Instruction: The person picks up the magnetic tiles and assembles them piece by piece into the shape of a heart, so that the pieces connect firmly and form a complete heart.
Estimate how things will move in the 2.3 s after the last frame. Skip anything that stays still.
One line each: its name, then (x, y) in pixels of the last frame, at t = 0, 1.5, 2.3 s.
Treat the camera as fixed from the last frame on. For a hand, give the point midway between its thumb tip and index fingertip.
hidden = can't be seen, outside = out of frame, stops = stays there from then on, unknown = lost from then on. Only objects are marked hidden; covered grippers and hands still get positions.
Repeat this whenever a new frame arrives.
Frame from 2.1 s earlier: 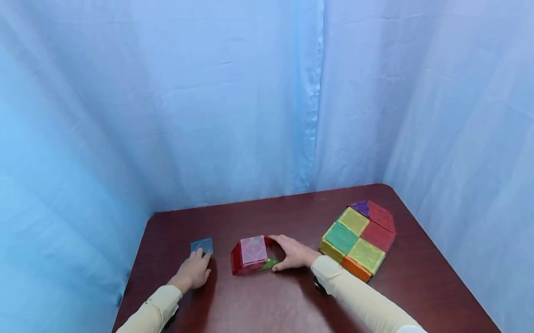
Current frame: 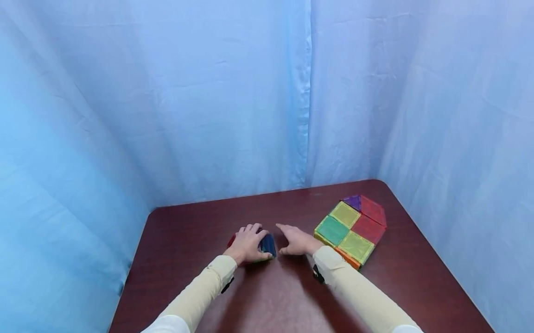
blue square magnetic tile: (268, 244) (263, 216) hidden
small red, pink and green tile assembly: (254, 248) (257, 239) (271, 243)
large multicolored magnetic tile assembly: (351, 230) (335, 235) (308, 245)
left hand: (274, 243) (268, 218) (280, 220)
right hand: (281, 235) (359, 204) (319, 208)

